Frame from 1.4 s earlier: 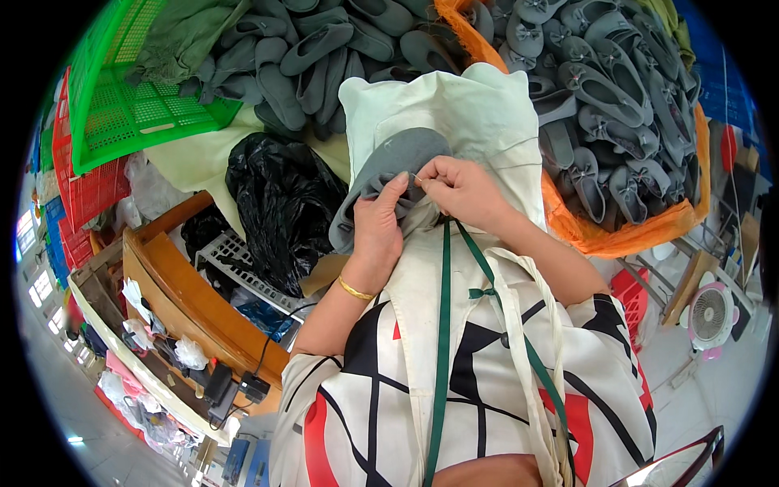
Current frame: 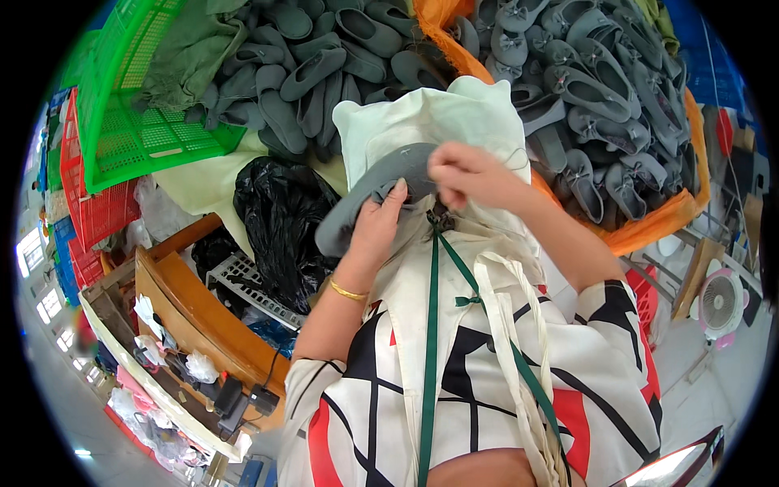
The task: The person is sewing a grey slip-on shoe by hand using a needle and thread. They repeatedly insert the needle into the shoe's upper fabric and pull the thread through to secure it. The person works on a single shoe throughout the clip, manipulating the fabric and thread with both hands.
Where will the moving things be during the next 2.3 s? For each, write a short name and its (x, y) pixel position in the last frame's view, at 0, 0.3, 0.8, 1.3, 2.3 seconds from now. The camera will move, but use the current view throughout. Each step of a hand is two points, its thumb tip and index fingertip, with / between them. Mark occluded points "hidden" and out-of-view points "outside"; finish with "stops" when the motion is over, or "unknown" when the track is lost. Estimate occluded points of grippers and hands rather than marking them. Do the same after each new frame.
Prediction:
grey slip-on shoe: (375, 189) (417, 156) (442, 177) (442, 177) (437, 172)
sewing needle with thread: (431, 167) (679, 155) (474, 210) (524, 166) (445, 209)
left hand: (403, 184)/(413, 183) (435, 162)/(426, 160) (456, 181)/(447, 176) (445, 209)/(438, 206) (419, 203)/(432, 207)
right hand: (437, 160)/(437, 167) (691, 155)/(688, 157) (481, 213)/(486, 211) (525, 172)/(531, 175) (459, 216)/(451, 212)

